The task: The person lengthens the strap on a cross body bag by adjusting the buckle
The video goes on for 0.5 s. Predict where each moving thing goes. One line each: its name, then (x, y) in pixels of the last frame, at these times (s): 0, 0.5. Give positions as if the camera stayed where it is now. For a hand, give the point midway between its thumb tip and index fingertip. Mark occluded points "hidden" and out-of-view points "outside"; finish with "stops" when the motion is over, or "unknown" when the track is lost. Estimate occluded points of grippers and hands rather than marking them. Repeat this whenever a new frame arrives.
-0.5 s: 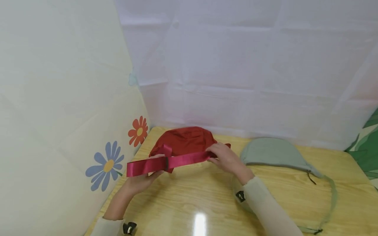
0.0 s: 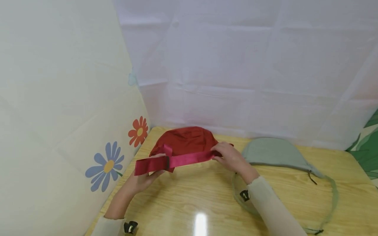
right hand: (199, 154) (208, 151)

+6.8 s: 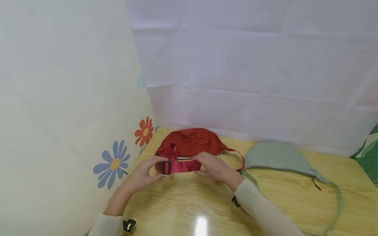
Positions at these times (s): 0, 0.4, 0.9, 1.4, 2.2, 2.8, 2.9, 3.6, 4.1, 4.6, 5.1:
left hand: (155, 167) (160, 175) (162, 184) (165, 189) (154, 169) (147, 149) (147, 148) (150, 146) (149, 146) (149, 150) (150, 151)
right hand: (181, 166) (185, 173) (186, 182) (186, 186) (180, 186) (167, 186) (165, 187) (162, 195) (163, 194) (166, 197) (166, 207)

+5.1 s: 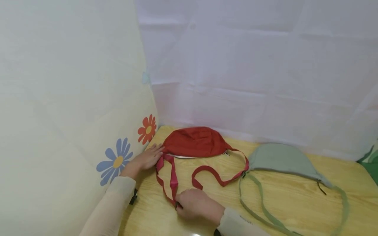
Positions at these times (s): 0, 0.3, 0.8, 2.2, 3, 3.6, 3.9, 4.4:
right hand: (169, 206) (169, 211) (166, 229) (166, 230) (165, 209) (167, 195) (167, 196) (167, 217)

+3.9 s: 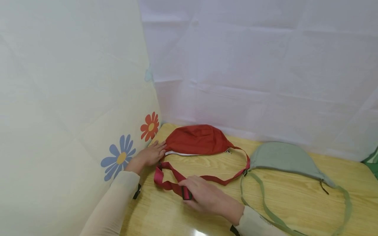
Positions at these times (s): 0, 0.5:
right hand: (169, 192) (168, 213)

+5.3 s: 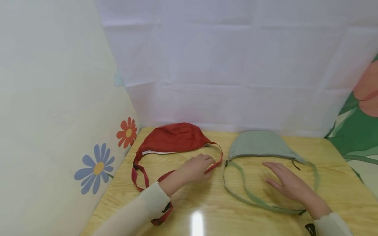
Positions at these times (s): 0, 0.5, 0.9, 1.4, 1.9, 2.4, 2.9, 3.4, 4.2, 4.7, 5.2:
left hand: (201, 167) (216, 174) (227, 182) (240, 194) (244, 201) (240, 195) (235, 185) (234, 173) (242, 179) (250, 176) (254, 173)
right hand: (251, 170) (257, 177) (261, 186) (266, 199) (270, 208) (274, 206) (275, 195) (277, 187) (272, 175) (267, 172) (268, 171)

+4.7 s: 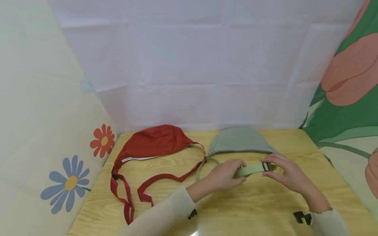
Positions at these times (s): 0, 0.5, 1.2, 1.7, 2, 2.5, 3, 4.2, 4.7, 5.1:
left hand: (233, 173) (236, 169) (236, 167) (239, 166) (239, 167) (240, 167) (240, 167) (239, 165) (240, 165) (235, 165)

